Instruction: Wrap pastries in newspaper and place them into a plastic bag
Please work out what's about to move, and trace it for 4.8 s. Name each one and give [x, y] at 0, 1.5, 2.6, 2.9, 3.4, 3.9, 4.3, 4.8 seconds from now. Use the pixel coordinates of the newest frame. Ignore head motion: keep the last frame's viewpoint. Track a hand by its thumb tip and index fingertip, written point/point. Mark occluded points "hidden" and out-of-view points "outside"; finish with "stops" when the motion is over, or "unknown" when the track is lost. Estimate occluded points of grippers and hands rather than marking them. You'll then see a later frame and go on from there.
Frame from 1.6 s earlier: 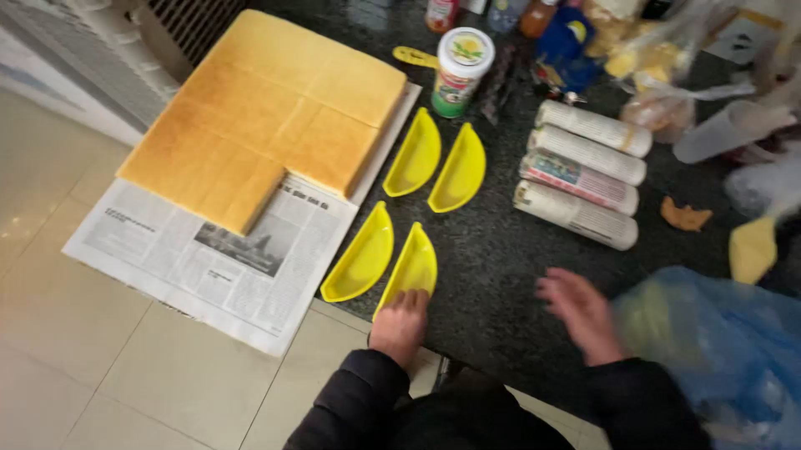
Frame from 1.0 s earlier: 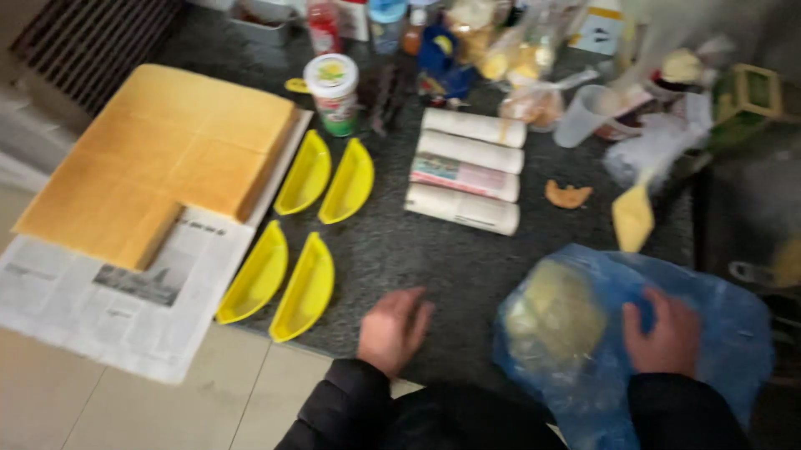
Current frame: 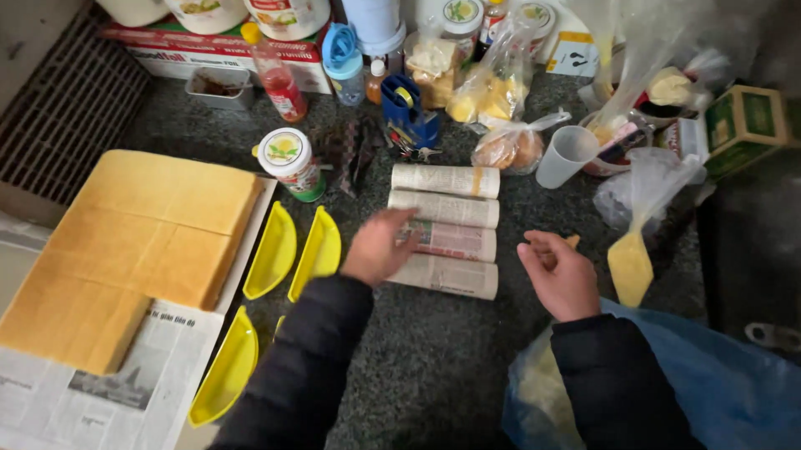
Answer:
black-and-white newspaper wrapper: [446, 181] [416, 309] [416, 324] [416, 328] [417, 317] [408, 375] [407, 377] [414, 372]
left hand: [421, 236]/[420, 213] [412, 329]/[433, 300] [413, 339]/[411, 329] [412, 347]/[410, 339] [412, 284]/[409, 283] [405, 438]/[405, 423] outside [313, 400]/[292, 375]
right hand: [521, 251]/[529, 240] [513, 297]/[522, 279] [416, 388]/[421, 352] [415, 388]/[426, 370] [412, 361]/[419, 339] [524, 339]/[521, 333] [450, 380]/[447, 370] [435, 413]/[432, 391]

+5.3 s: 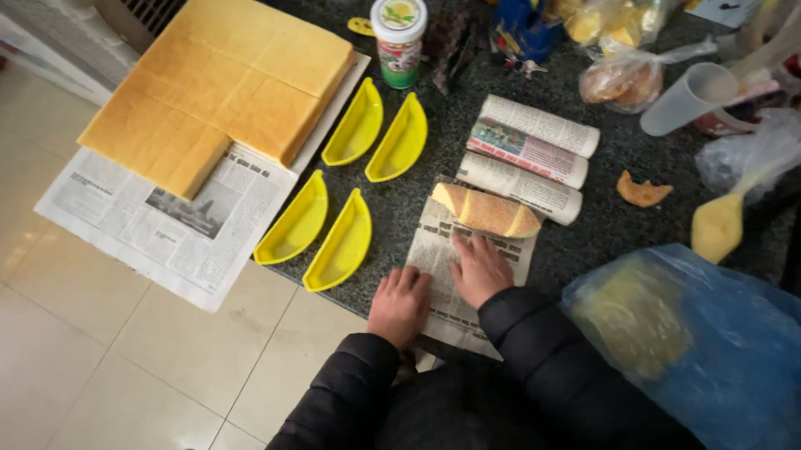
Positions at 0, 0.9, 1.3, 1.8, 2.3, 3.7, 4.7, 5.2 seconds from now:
yellow banana-shaped plastic tray: [340, 244] [340, 244] [340, 244] [420, 240] [485, 269] [476, 274] [458, 288] [455, 290]
striped rolled pastry: [486, 211] [486, 211] [486, 211] [486, 211] [486, 211] [502, 230] [459, 272] [457, 275]
left hand: [428, 297]/[428, 283] [429, 302]/[428, 281] [381, 268]/[371, 245] [411, 274]/[417, 270] [476, 265]/[486, 244] [479, 258]/[511, 196] [438, 301]/[433, 242] [435, 298]/[431, 245]
right hand: [452, 266]/[454, 234] [488, 238]/[497, 214] [503, 240]/[516, 238] [565, 253]/[575, 242] [553, 261]/[564, 250] [579, 259]/[582, 251] [482, 303]/[483, 245] [480, 302]/[481, 256]

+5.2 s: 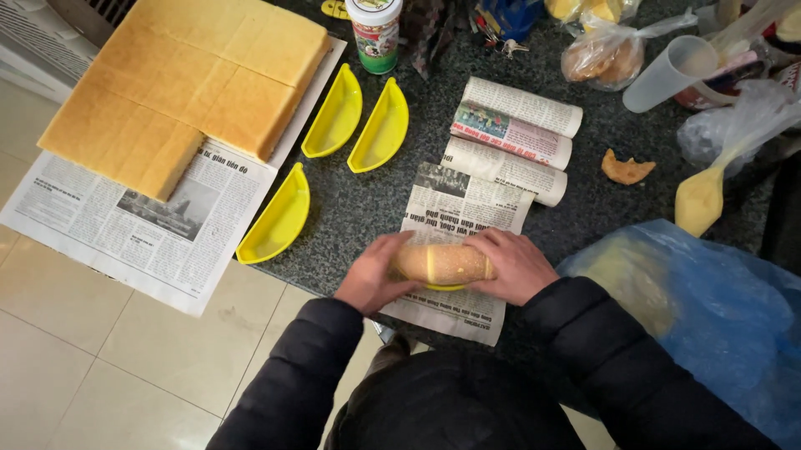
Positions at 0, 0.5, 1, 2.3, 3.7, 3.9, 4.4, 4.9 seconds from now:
yellow banana-shaped plastic tray: [441, 280] [441, 280] [437, 280] [445, 259] [437, 267] [435, 268] stops
left hand: [420, 288]/[414, 235] [419, 292]/[411, 238] [419, 283]/[411, 236] [482, 285]/[503, 246] [480, 270]/[489, 257] [485, 264]/[490, 254] [389, 273]/[385, 257] [386, 273]/[390, 258]
right hand: [466, 290]/[465, 243] [462, 292]/[464, 248] [460, 293]/[457, 250] [500, 252]/[495, 244] [486, 257]/[485, 254] [484, 257]/[479, 247] [475, 275]/[478, 244] [466, 276]/[470, 250]

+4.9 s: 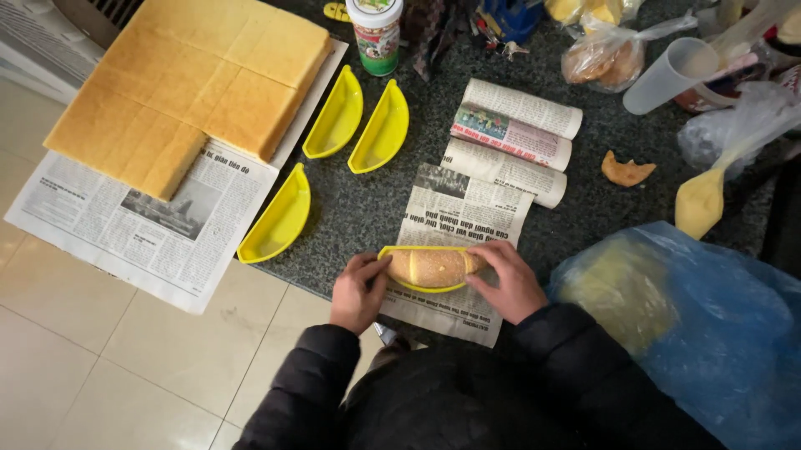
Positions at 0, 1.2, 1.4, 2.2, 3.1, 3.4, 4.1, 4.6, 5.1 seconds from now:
yellow banana-shaped plastic tray: [429, 271] [336, 224] [339, 223] hidden hidden [323, 229] stops
black-and-white newspaper wrapper: [457, 251] [453, 257] [453, 256] [438, 291] stops
striped rolled pastry: [431, 266] [335, 223] [338, 222] hidden hidden [323, 228] stops
newspaper wrapper with colour print inside: [523, 109] [523, 109] [523, 109] [523, 104] [534, 87] [478, 177] [473, 202] [469, 206] [467, 212]
left hand: [385, 273]/[390, 258] [350, 258]/[318, 203] [352, 253]/[322, 216] [522, 117]/[550, 79] [532, 112]/[577, 61] [477, 198]/[520, 165] [477, 217]/[506, 206] [475, 231]/[501, 206] [464, 217]/[471, 199]
right hand: [465, 276]/[469, 250] [471, 230]/[473, 244] [487, 235]/[496, 230] [484, 231]/[488, 217] [479, 243]/[484, 227] [472, 248]/[483, 235] [473, 276]/[479, 247] [476, 278]/[481, 255] [463, 270]/[470, 247]

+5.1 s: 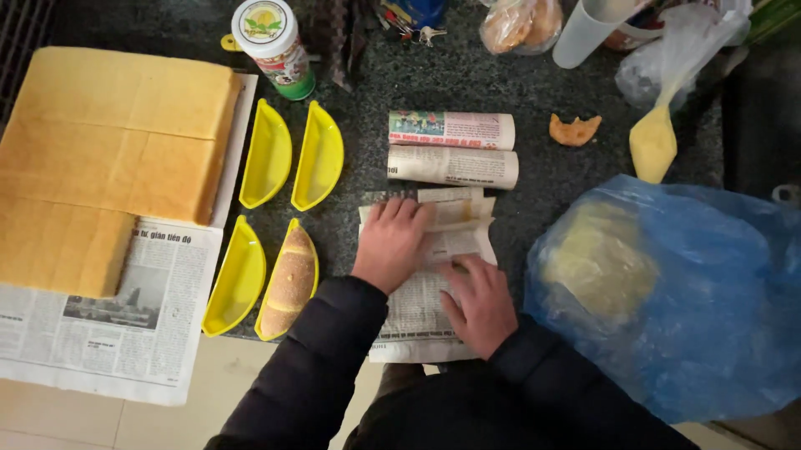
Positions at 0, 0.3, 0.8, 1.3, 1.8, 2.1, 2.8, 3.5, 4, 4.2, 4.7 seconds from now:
yellow banana-shaped plastic tray: [235, 279] [235, 279] [235, 279] [235, 279] [243, 265] [220, 272] [408, 294] [420, 291] stops
newspaper wrapper with colour print inside: [427, 230] [430, 225] [441, 237] [429, 278] stops
left hand: [426, 235]/[427, 215] [416, 192]/[413, 197] [441, 244]/[438, 242] [421, 361]/[413, 354] [247, 327]/[245, 288] [229, 317]/[230, 313] [393, 337]/[396, 335] [402, 329]/[400, 331] stops
right hand: [440, 290]/[440, 265] [429, 277]/[432, 247] [466, 253]/[476, 232] [480, 260]/[476, 255] [461, 259]/[460, 249] [485, 255]/[484, 242] [478, 241]/[481, 213] [471, 245]/[476, 225] [469, 243]/[474, 222] [473, 241]/[477, 220] [472, 240]/[476, 214]

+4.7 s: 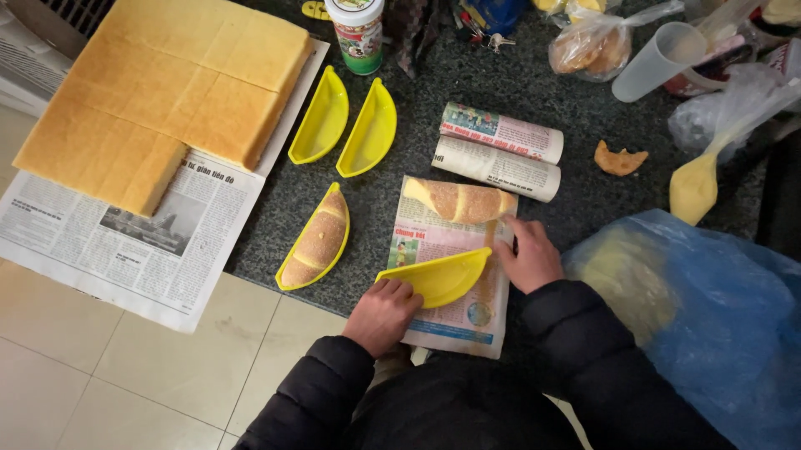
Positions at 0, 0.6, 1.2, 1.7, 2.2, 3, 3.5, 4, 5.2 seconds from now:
yellow banana-shaped plastic tray: [436, 278] [436, 278] [436, 278] [435, 278] [436, 276] [434, 301] stops
left hand: [415, 304]/[413, 307] [413, 304]/[413, 304] [413, 304]/[412, 308] [413, 304]/[413, 306] [425, 316]/[428, 293] outside outside [434, 428]/[434, 426] outside/[433, 449]
right hand: [498, 241]/[507, 218] [498, 243]/[504, 225] [507, 231]/[509, 221] [521, 213]/[525, 213] [531, 211]/[524, 215] [484, 382]/[475, 396] [478, 421]/[475, 428] [502, 357]/[502, 363] [430, 407]/[394, 408]

